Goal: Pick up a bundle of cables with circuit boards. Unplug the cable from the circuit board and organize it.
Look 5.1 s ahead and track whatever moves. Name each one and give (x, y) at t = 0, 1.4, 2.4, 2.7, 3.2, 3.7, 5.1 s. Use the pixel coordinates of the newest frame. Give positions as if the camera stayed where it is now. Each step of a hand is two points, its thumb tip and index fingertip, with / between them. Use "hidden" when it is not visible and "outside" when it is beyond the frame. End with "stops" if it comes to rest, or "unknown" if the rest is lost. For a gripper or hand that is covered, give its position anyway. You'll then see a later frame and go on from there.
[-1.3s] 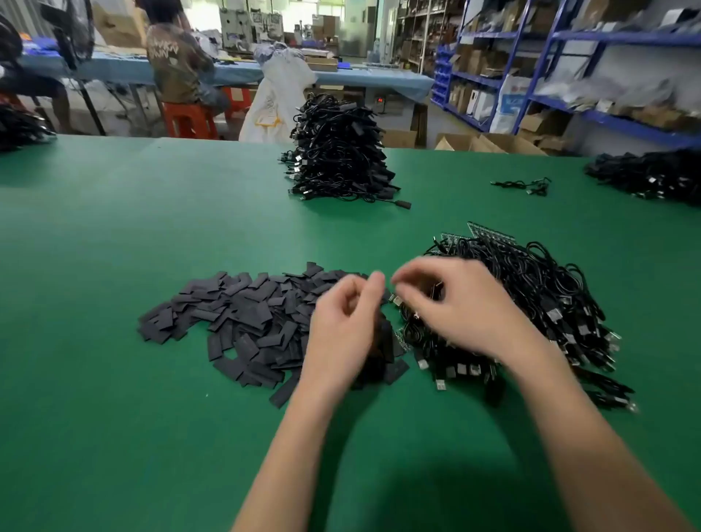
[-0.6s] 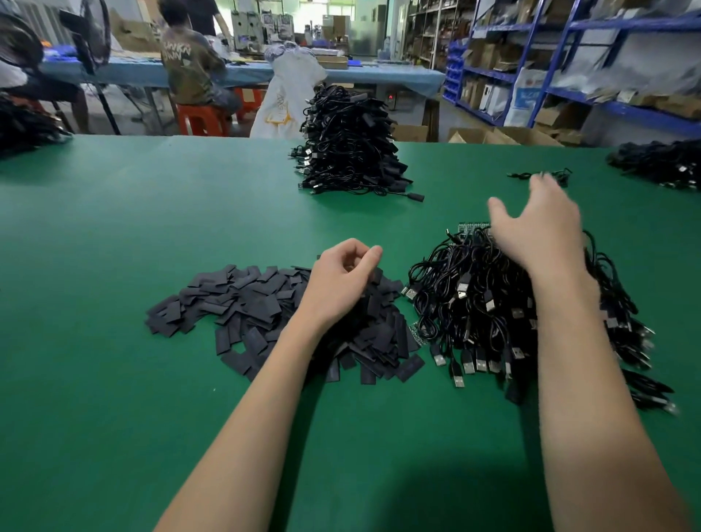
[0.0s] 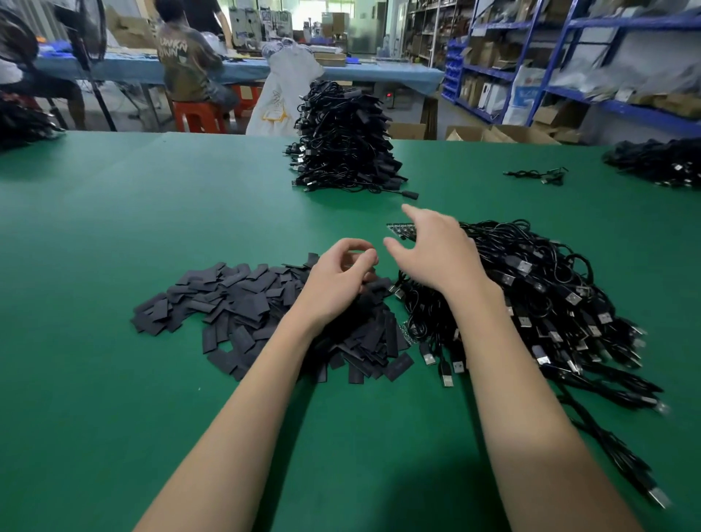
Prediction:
bundle of black cables with green circuit board strip: (482, 258) (459, 265) (450, 249) (453, 240) (403, 231) (313, 294) (249, 332)
left hand: (371, 249)/(376, 248) (417, 232)/(425, 229) (425, 194)/(434, 197) (432, 178)/(445, 203) (412, 186)/(426, 223) (320, 283)/(312, 264) (276, 225)/(254, 266)
right hand: (387, 236)/(404, 199) (467, 211)/(479, 208) (441, 202)/(469, 209) (453, 185)/(457, 214) (424, 166)/(400, 186) (340, 247)/(339, 267) (280, 261)/(286, 265)

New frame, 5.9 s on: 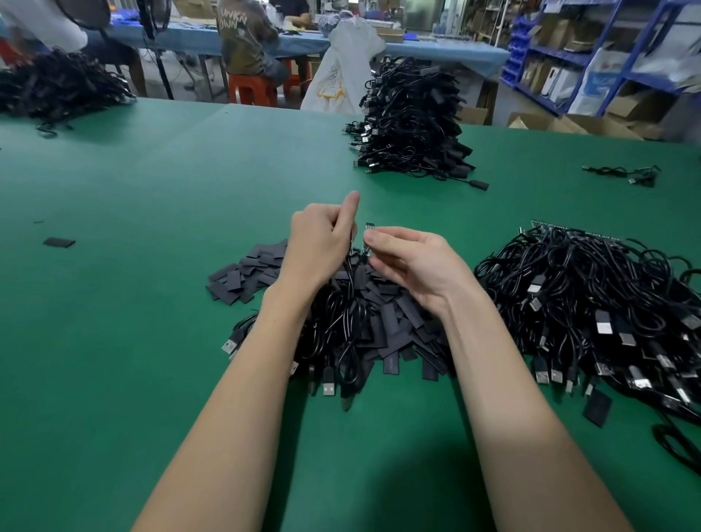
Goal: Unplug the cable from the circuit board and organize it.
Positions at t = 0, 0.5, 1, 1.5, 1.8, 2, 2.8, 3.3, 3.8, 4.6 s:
bundle of black cables with green circuit board strip: (329, 316) (313, 318) (316, 320) (298, 322) (283, 327) (257, 318) stops
black USB cable with small circuit board: hidden (347, 294) (360, 306) (346, 315) (361, 311) (360, 316) (362, 321) (360, 327) stops
flat black protective sleeve: hidden hidden hidden hidden hidden hidden hidden (431, 249) (437, 229) (422, 241)
left hand: (354, 194)/(340, 246) (334, 210)/(318, 257) (370, 221)/(357, 271) (366, 252)/(330, 283) (343, 237)/(326, 277) (381, 226)/(381, 237) (399, 243)/(397, 234) (398, 247)/(405, 236) (405, 258)/(409, 252) (408, 259)/(398, 252)
right hand: (362, 236)/(365, 235) (395, 259)/(399, 256) (388, 235)/(395, 236) (393, 254)/(393, 254) (397, 234)/(396, 236) (401, 221)/(401, 222) (419, 282)/(415, 271) (423, 262)/(430, 248) (432, 234)/(437, 225) (418, 245)/(420, 237)

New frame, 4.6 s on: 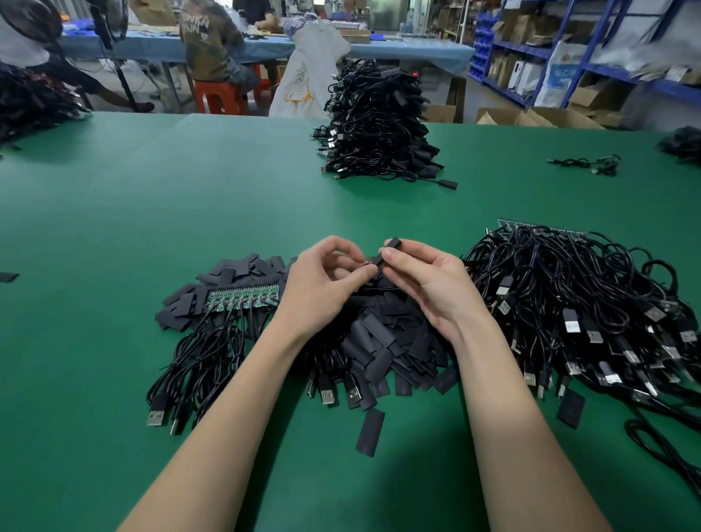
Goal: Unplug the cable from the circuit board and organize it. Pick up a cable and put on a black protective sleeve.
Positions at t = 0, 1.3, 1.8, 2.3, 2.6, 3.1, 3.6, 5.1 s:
black USB cable with small circuit board: (326, 346) (331, 343) (332, 339) (339, 321) (351, 303) (360, 269) (348, 218) (343, 218)
flat black protective sleeve: (388, 250) (388, 252) (381, 251) (396, 250) (408, 245) (421, 226) (420, 234) (398, 224)
left hand: (375, 270)/(364, 263) (375, 271)/(367, 272) (370, 270)/(363, 267) (366, 297)/(349, 287) (337, 309)/(337, 309) (357, 292)/(343, 282) (343, 231)/(344, 222) (378, 278)/(373, 280)
right hand: (383, 255)/(385, 246) (384, 254)/(382, 251) (379, 247)/(382, 228) (397, 244)/(403, 233) (411, 242)/(418, 232) (429, 220)/(432, 212) (428, 225)/(452, 221) (389, 270)/(385, 282)

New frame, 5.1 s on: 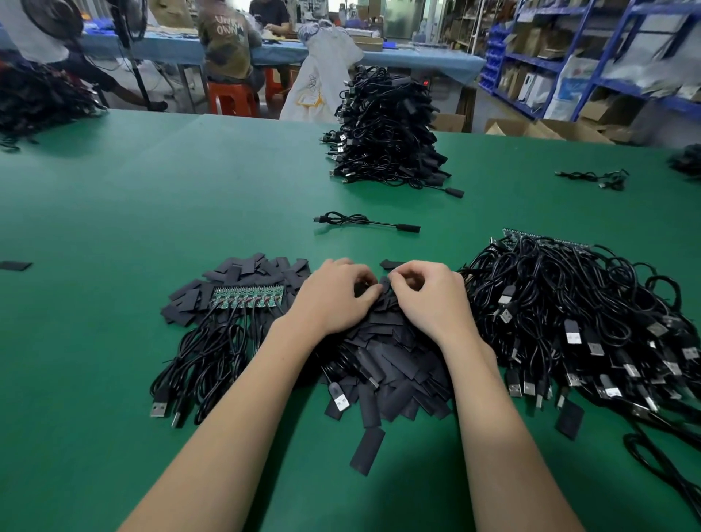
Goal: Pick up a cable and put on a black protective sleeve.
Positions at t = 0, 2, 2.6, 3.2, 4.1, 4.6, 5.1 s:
bundle of black cables with green circuit board strip: (219, 346) (266, 332) (249, 342) (257, 342) (222, 332) stops
black USB cable with small circuit board: hidden (342, 336) (338, 344) (335, 341) (355, 332) (358, 341) (360, 345)
left hand: (382, 281)/(377, 282) (322, 216)/(317, 236) (321, 215)/(305, 268) (315, 215)/(299, 271) (342, 263)/(341, 250) (362, 279)/(363, 262) (370, 275)/(373, 265)
right hand: (393, 273)/(389, 284) (328, 261)/(321, 254) (320, 265)/(325, 261) (316, 262)/(319, 255) (370, 309)/(361, 299) (374, 285)/(382, 281) (375, 279)/(383, 262)

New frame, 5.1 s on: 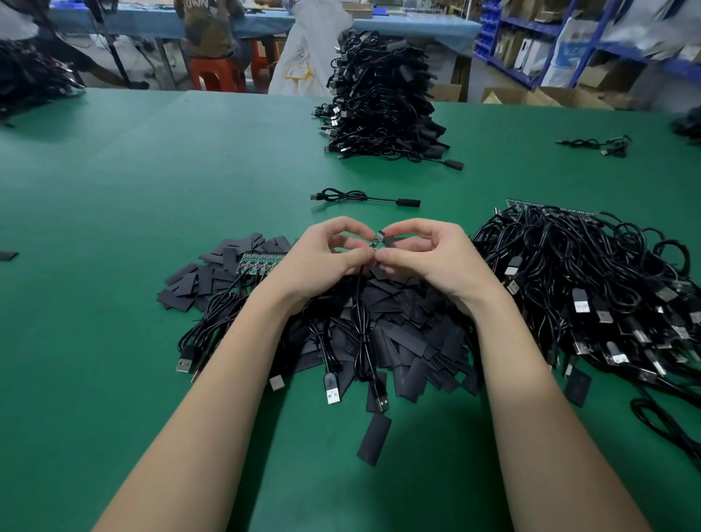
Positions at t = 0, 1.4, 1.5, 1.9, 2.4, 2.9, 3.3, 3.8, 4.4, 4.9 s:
black USB cable with small circuit board: (364, 324) (361, 330) (361, 329) (359, 327) (360, 327) (359, 326) (360, 324) (364, 320) (368, 313) (369, 307)
flat black protective sleeve: (388, 241) (403, 217) (406, 216) (408, 215) (409, 217) (408, 219) (409, 217) (402, 226) (406, 226) (406, 221)
left hand: (372, 253)/(374, 242) (379, 254)/(374, 236) (380, 253)/(374, 234) (381, 251)/(374, 234) (380, 248)/(371, 234) (380, 250)/(371, 235) (380, 246)/(372, 234) (387, 252)/(375, 232) (388, 249)/(383, 242) (393, 240)/(385, 238)
right hand: (377, 256)/(384, 238) (404, 223)/(398, 207) (407, 223)/(401, 207) (407, 220)/(403, 208) (408, 223)/(407, 208) (409, 226)/(406, 210) (408, 225)/(408, 210) (404, 231)/(400, 219) (404, 225)/(404, 219) (407, 221)/(404, 215)

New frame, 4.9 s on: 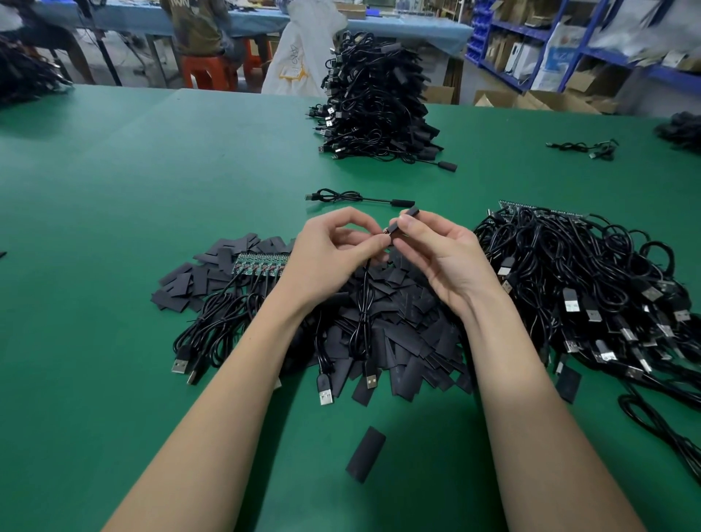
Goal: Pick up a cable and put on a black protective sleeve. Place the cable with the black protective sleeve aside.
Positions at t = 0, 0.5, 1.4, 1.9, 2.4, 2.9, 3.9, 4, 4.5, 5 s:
bundle of black cables with green circuit board strip: (228, 314) (228, 314) (228, 314) (228, 314) (228, 314) (228, 314) (271, 324) (275, 329) (291, 337) (282, 332)
black USB cable with small circuit board: (365, 307) (365, 305) (366, 303) (329, 239) (360, 209) (348, 204) stops
black USB cable with small circuit board: hidden hidden hidden hidden hidden (312, 339) (338, 341) (339, 340) (344, 354) (349, 318)
flat black protective sleeve: (402, 223) (398, 222) (395, 224) (415, 179) (401, 203) stops
left hand: (388, 241)/(381, 239) (386, 247)/(381, 236) (385, 242)/(379, 242) (387, 185)/(383, 193) (379, 199)/(380, 203) (342, 204)/(339, 213) (330, 201)/(300, 238) (330, 194)/(309, 244) (329, 195)/(316, 251) (357, 244)/(355, 240)
right hand: (402, 223)/(400, 216) (398, 219)/(401, 204) (399, 213)/(404, 200) (456, 194)/(431, 199) (449, 204)/(427, 208) (420, 216)/(410, 213) (317, 250)/(327, 243) (319, 250)/(326, 246) (332, 249)/(332, 245) (364, 233)/(366, 229)

